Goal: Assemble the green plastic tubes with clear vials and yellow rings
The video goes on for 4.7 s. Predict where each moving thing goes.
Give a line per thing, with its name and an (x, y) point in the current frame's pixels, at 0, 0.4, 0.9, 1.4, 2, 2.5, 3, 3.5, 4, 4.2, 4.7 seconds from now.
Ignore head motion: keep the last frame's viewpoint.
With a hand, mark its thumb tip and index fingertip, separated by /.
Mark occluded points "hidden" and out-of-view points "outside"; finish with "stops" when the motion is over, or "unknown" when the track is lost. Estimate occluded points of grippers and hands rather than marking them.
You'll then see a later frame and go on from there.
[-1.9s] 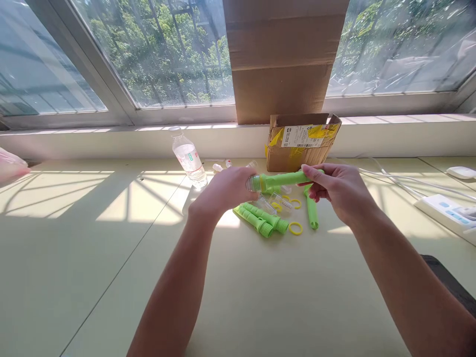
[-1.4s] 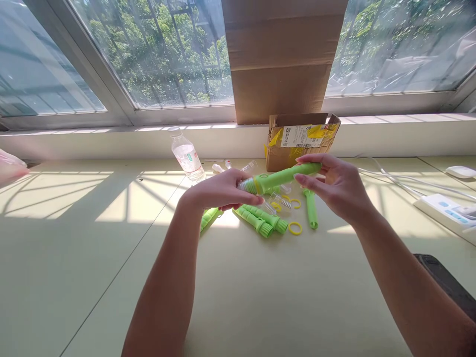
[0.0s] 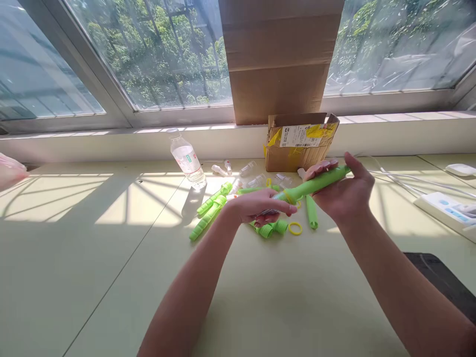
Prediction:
green tube with clear vial: (306, 187) (308, 197) (304, 191) (283, 160) (292, 175) (287, 170) (283, 166) (286, 168) (263, 186) (266, 191) (271, 186)
left hand: (301, 215)/(282, 219) (297, 217)/(290, 214) (288, 211)/(282, 207) (267, 183)/(260, 182) (270, 183)/(272, 171) (371, 257)/(361, 208) (287, 244)/(294, 242) (244, 149)/(253, 164) (237, 146)/(238, 165) (258, 147)/(248, 165) (263, 142)/(258, 159)
right hand: (344, 154)/(341, 169) (337, 171)/(346, 185) (334, 165)/(335, 178) (303, 172)/(294, 181) (313, 161)/(300, 172) unknown

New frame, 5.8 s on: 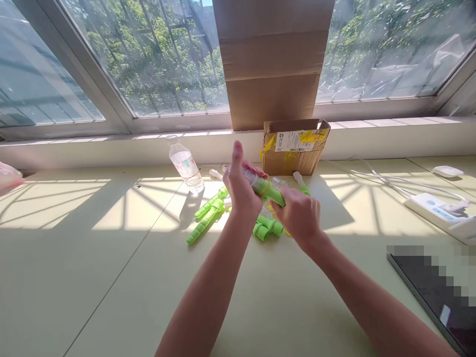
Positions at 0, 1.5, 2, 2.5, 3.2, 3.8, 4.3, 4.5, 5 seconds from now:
green tube with clear vial: (269, 189) (257, 199) (251, 205) (261, 196) (317, 185) (321, 204) (322, 214) (325, 219) hidden
green plastic tube: (305, 192) (305, 192) (305, 192) (305, 192) (305, 192) (305, 192) (305, 192) (305, 192) (298, 208)
left hand: (243, 146)/(248, 171) (256, 160)/(250, 177) (259, 165)/(246, 182) (267, 148)/(268, 167) (268, 203)/(257, 204) (265, 202)/(255, 202) (265, 205)/(257, 204) (266, 205)/(258, 204) (272, 210)/(277, 210)
right hand: (274, 200)/(282, 204) (258, 217)/(273, 220) (245, 235)/(261, 234) (254, 212)/(263, 219) (309, 188)/(312, 179) (314, 199)/(321, 196) (308, 190)/(315, 184) (303, 192)/(308, 186) (295, 203)/(299, 197)

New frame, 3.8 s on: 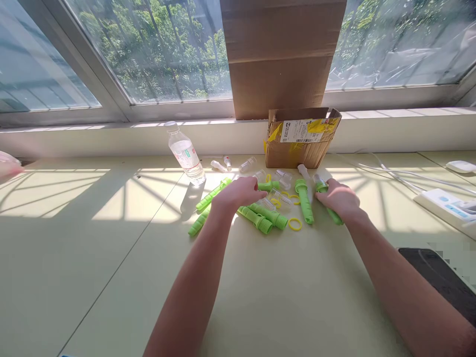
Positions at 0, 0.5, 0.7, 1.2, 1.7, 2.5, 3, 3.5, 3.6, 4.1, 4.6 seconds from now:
green tube with clear vial: (326, 198) (328, 208) (331, 214) hidden hidden (340, 219) stops
green plastic tube: (304, 201) (304, 201) (304, 201) (303, 201) (301, 187) (298, 182) (299, 179) (301, 174) stops
yellow plastic ring: hidden hidden hidden hidden hidden (266, 179) (263, 179) (264, 173) (264, 173) (264, 172) (266, 169)
left hand: (268, 194)/(258, 194) (268, 198)/(259, 197) (269, 198)/(261, 197) (275, 203)/(280, 203) (275, 198)/(276, 201) (266, 179)/(266, 183) (263, 179)/(267, 180) (266, 183)/(276, 181) (270, 183)/(275, 184) (275, 179)/(267, 172) (280, 173)/(266, 170)
right hand: (318, 193)/(325, 190) (313, 184)/(320, 177) (308, 185)/(313, 179) (299, 197)/(303, 191) (300, 195)/(300, 179) (306, 188)/(298, 171) (305, 187)/(296, 172) (305, 185)/(297, 171) (305, 185)/(296, 172) (305, 185)/(292, 173) (305, 184)/(292, 173)

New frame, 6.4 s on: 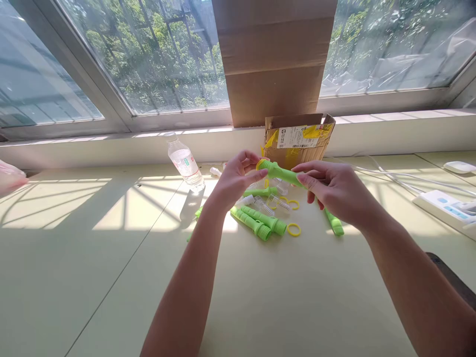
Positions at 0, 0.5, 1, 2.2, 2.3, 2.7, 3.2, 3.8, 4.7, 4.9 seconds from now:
left hand: (271, 172)/(261, 165) (275, 172)/(264, 166) (274, 178)/(264, 169) (276, 180)/(263, 171) (276, 178)/(263, 169) (280, 174)/(265, 168) (281, 182)/(264, 166) (284, 178)/(266, 167) stops
right hand: (298, 177)/(293, 175) (291, 188)/(288, 177) (289, 184)/(288, 186) (286, 185)/(291, 179) (286, 188)/(293, 179) (289, 181)/(291, 182) (288, 178)/(289, 186) (292, 184)/(296, 175) (291, 182)/(290, 181) (290, 188)/(289, 181)

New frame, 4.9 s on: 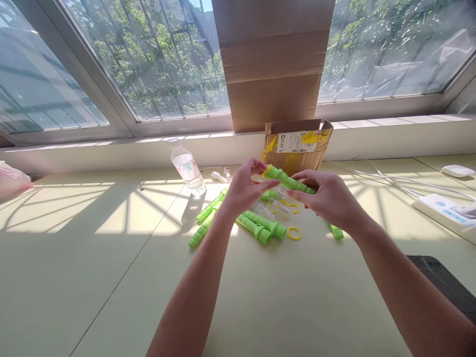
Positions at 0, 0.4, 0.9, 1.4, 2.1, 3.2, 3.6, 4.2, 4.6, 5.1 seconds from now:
right hand: (289, 193)/(288, 186) (291, 189)/(287, 188) (290, 188)/(291, 187) (293, 190)/(291, 180) (291, 187)/(291, 181) (296, 183)/(292, 180) (296, 182)/(292, 182) (296, 181)/(289, 184) (294, 182)/(290, 193) (291, 190)/(295, 186)

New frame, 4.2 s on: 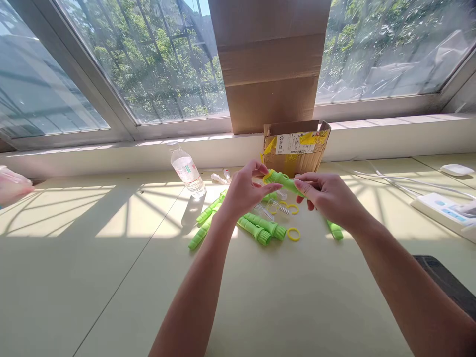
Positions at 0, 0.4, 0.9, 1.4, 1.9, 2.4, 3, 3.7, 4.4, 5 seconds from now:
right hand: (294, 182)/(287, 185) (292, 183)/(289, 194) (289, 191)/(294, 187) (292, 187)/(293, 188) (292, 184)/(293, 190) (290, 190)/(292, 188) (294, 185)/(292, 191) (292, 190)/(293, 192) (291, 195)/(294, 193) (292, 191)/(294, 196)

